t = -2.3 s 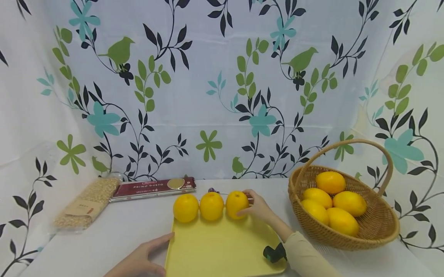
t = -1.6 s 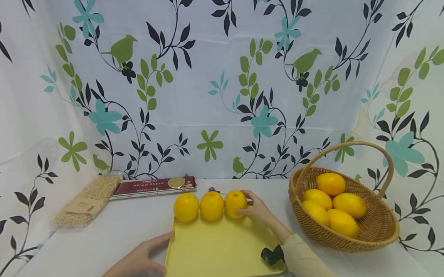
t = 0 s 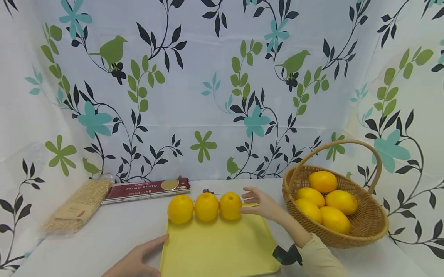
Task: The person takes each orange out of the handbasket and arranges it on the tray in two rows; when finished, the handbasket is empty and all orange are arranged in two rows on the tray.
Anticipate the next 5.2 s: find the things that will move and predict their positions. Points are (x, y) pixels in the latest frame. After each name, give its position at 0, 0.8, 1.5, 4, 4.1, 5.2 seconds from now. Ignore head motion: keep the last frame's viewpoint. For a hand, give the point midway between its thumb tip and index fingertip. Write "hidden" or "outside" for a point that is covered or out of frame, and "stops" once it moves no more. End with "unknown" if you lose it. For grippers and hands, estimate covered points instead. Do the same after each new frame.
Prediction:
orange: (323, 182) (323, 182) (323, 182) hidden (325, 170) (312, 191)
right hand: (239, 197) (299, 182) (304, 158) unknown

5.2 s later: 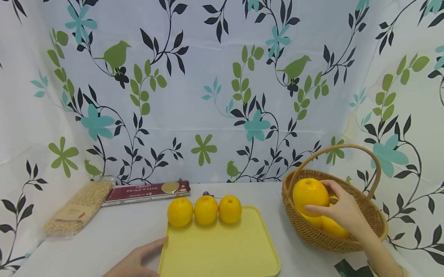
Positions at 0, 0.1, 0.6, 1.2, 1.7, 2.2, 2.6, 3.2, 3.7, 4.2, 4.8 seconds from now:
orange: (310, 196) (304, 198) (267, 208) (257, 211) (254, 210) stops
right hand: (307, 192) (301, 194) (265, 204) (252, 207) (251, 206) (251, 205) (254, 205) (257, 209) (275, 213) (303, 187) (318, 182)

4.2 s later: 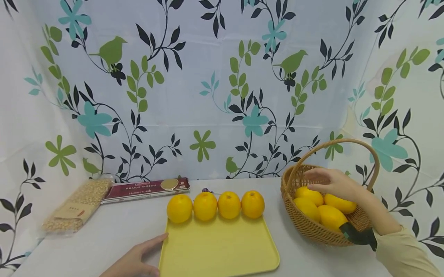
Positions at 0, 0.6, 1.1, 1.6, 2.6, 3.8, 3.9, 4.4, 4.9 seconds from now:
orange: (341, 202) (341, 202) (341, 202) (339, 201) (336, 191) (324, 186) (319, 189) (272, 211) (230, 226)
right hand: (301, 182) (317, 177) (326, 190) (332, 197) (333, 184) (323, 176) (318, 178) (268, 199) (227, 216)

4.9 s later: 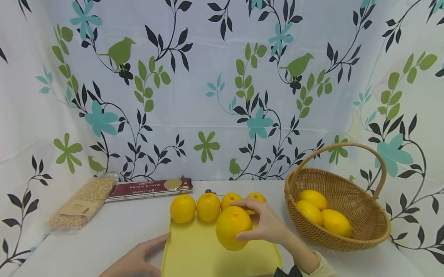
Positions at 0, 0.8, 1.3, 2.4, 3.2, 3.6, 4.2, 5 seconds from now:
orange: (234, 228) (180, 244) (175, 252) (175, 261) stops
right hand: (230, 218) (176, 235) (172, 242) (171, 251) (173, 257) (174, 257) (177, 256) (180, 250)

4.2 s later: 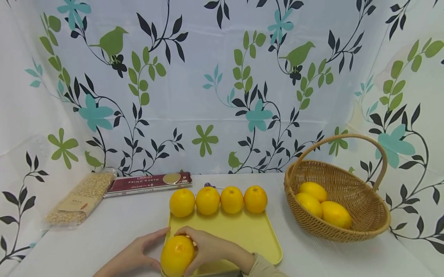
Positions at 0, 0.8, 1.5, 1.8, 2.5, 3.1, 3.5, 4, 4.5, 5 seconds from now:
right hand: (176, 251) (179, 244) (222, 211) (250, 194) (301, 164) (306, 168) (304, 179) (304, 179) (303, 200) (305, 203)

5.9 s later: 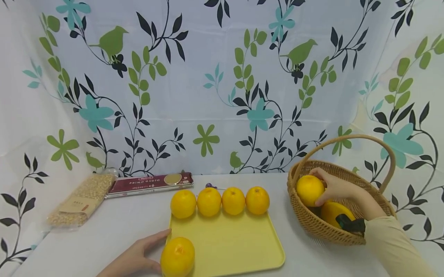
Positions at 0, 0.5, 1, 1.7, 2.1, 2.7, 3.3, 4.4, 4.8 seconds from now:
orange: (310, 190) (317, 187) (298, 195) (248, 208) (231, 220) (217, 241) (212, 253) stops
right hand: (307, 188) (314, 181) (295, 190) (246, 205) (230, 215) (216, 235) (210, 246) stops

